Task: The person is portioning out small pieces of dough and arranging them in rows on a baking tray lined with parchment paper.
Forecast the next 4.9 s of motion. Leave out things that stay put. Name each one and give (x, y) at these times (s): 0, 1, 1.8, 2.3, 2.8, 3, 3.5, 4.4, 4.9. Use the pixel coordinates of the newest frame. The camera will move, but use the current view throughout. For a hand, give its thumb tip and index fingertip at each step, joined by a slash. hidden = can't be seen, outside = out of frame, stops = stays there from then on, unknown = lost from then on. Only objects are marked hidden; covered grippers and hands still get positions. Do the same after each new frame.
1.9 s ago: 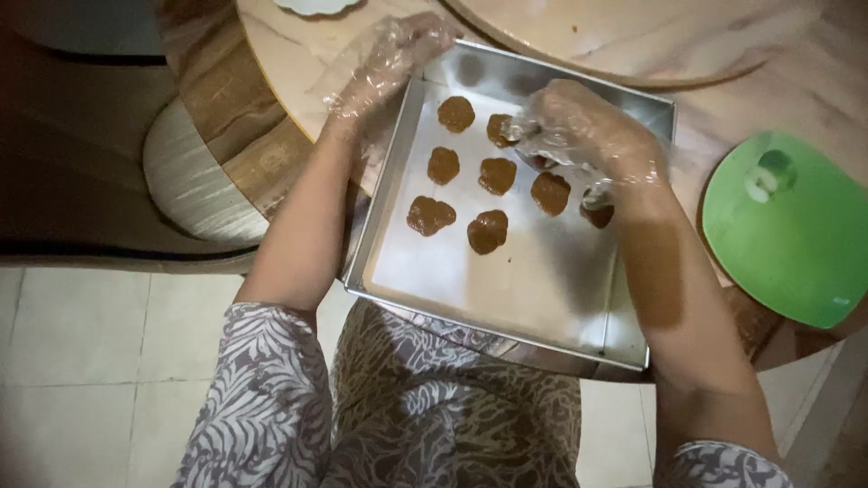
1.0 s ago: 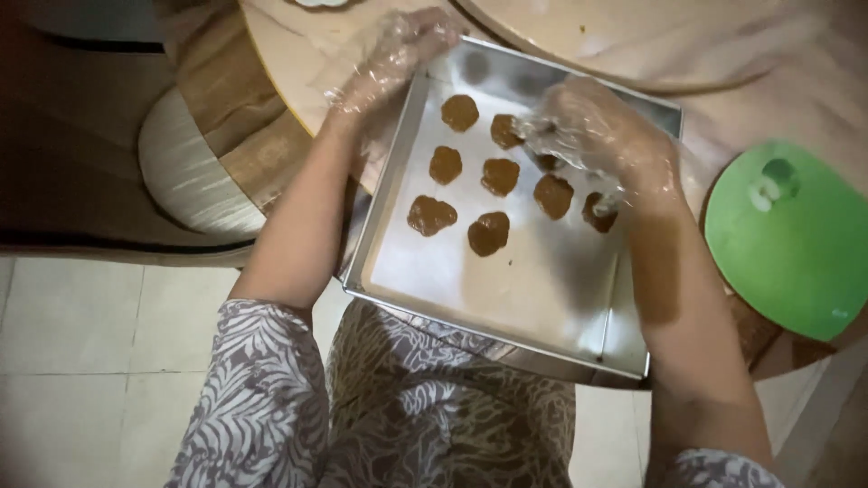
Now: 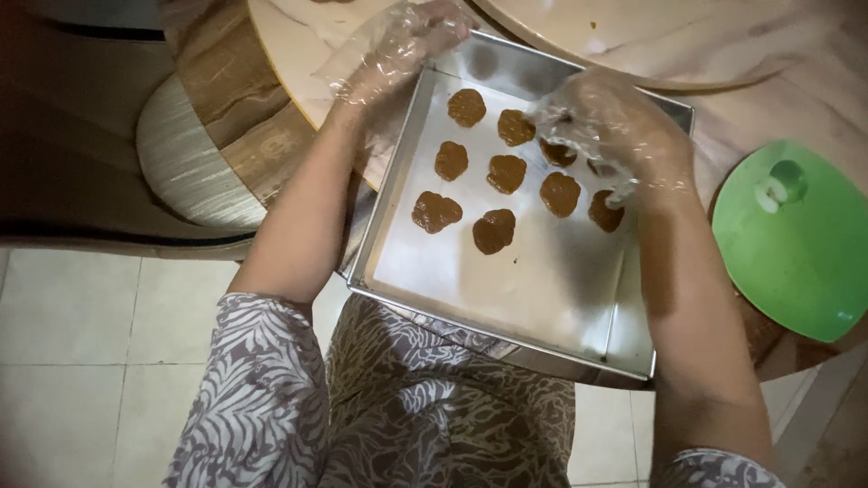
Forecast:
right hand: (541, 120)/(545, 140) (558, 110)/(544, 116) (558, 136)/(573, 126) (551, 119)/(553, 128) (545, 144)/(540, 141) (563, 122)/(543, 130) (514, 146)/(545, 146) (526, 111)/(526, 114) (531, 129)/(528, 110)

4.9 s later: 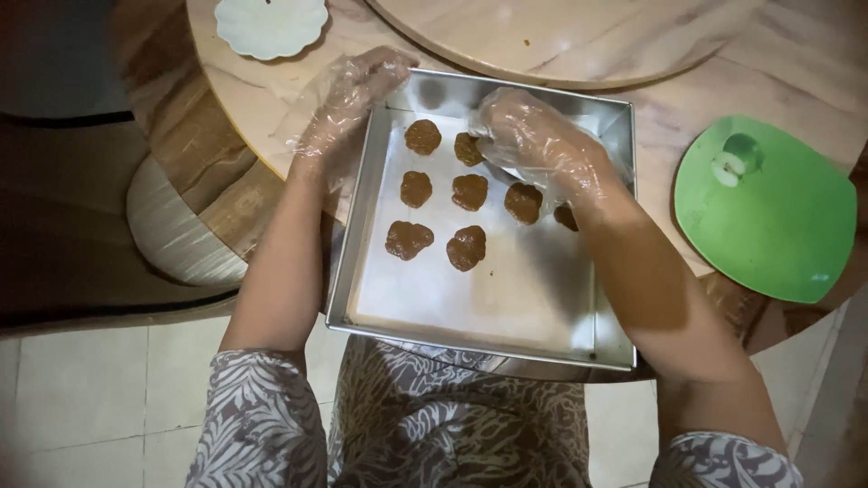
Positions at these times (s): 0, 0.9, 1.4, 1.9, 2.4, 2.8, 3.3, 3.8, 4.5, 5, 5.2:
right hand: (490, 150)/(484, 133) (499, 151)/(491, 139) (506, 144)/(509, 151) (512, 165)/(518, 146) (493, 174)/(503, 182) (474, 153)/(470, 154) (472, 146)/(467, 145) (485, 156)/(472, 138) (504, 154)/(507, 142) (498, 160)/(486, 146) (496, 146)/(489, 139)

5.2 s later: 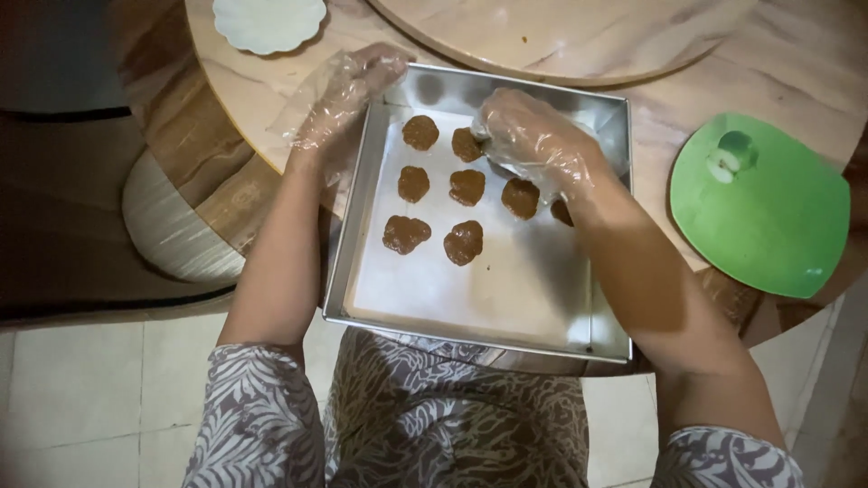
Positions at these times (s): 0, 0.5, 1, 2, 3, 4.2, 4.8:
right hand: (492, 143)/(485, 136) (492, 135)/(505, 143) (493, 120)/(489, 132) (487, 139)/(485, 147) (481, 152)/(464, 142) (471, 160)/(472, 149) (489, 124)/(486, 129)

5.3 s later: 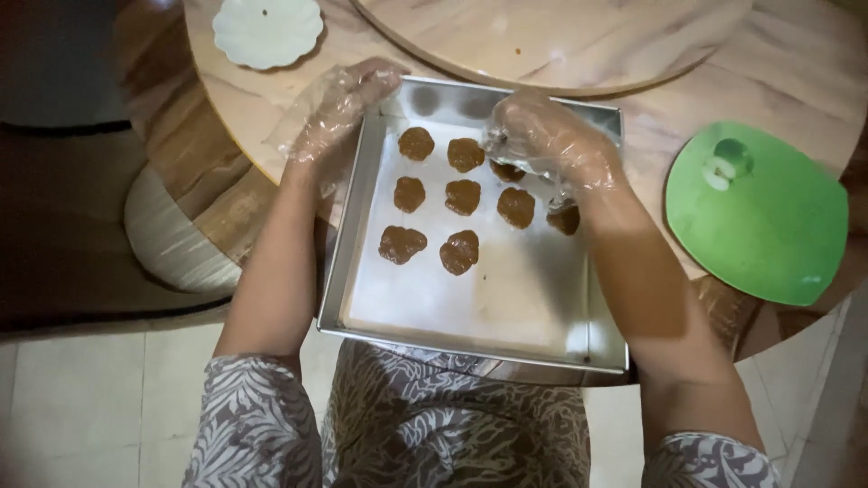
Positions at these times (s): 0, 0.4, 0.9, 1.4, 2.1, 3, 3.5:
right hand: (506, 136)/(495, 139) (512, 143)/(500, 145) (505, 161)/(509, 153) (488, 144)/(477, 137) (469, 144)/(464, 148) (492, 149)/(483, 144) (483, 145)/(485, 148)

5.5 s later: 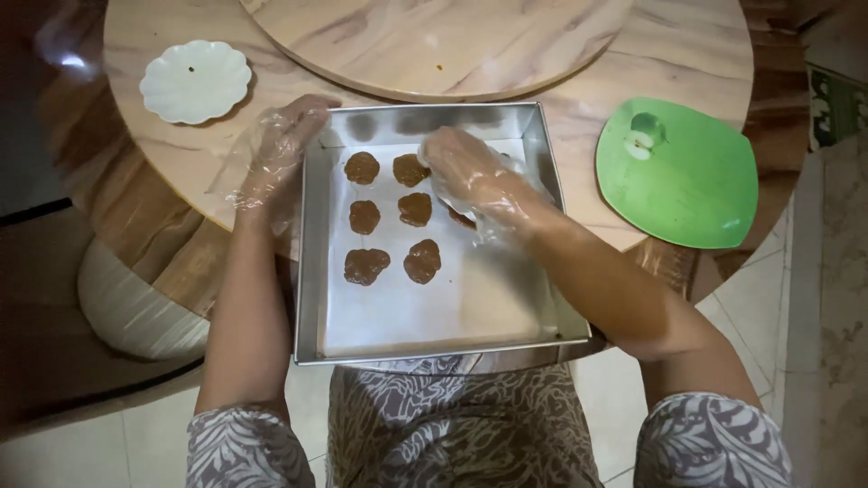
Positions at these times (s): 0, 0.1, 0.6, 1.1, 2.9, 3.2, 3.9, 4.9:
right hand: (448, 158)/(448, 153) (462, 141)/(467, 129) (442, 132)/(424, 136) (426, 147)/(424, 147) (400, 161)/(425, 174) (421, 140)/(432, 145) (434, 143)/(417, 145) (432, 118)/(417, 132)

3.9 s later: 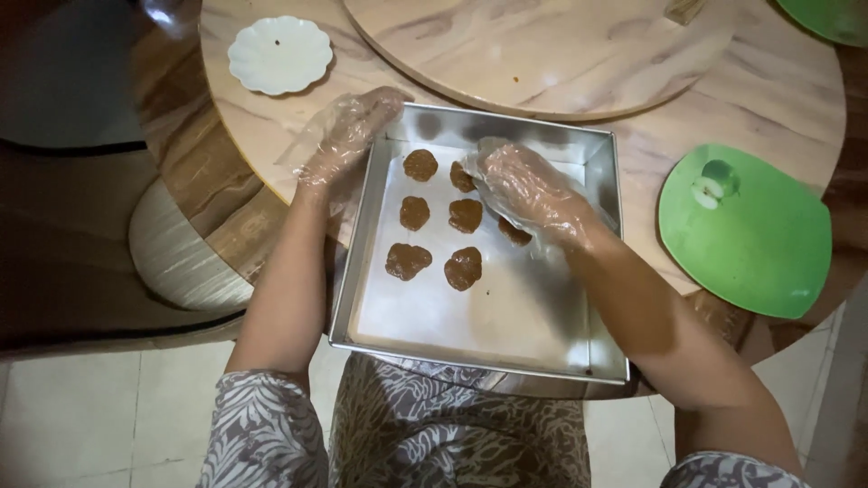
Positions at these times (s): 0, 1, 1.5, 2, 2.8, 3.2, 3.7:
left hand: (399, 101)/(410, 112) (401, 96)/(415, 102) (405, 97)/(412, 114) (406, 95)/(414, 104) (403, 96)/(393, 99) (397, 100)/(395, 93) (397, 96)/(406, 104)
right hand: (504, 152)/(488, 151) (510, 128)/(494, 139) (465, 182)/(481, 179) (455, 170)/(472, 179) (448, 172)/(456, 157) (416, 182)/(416, 143) (413, 170)/(411, 144)

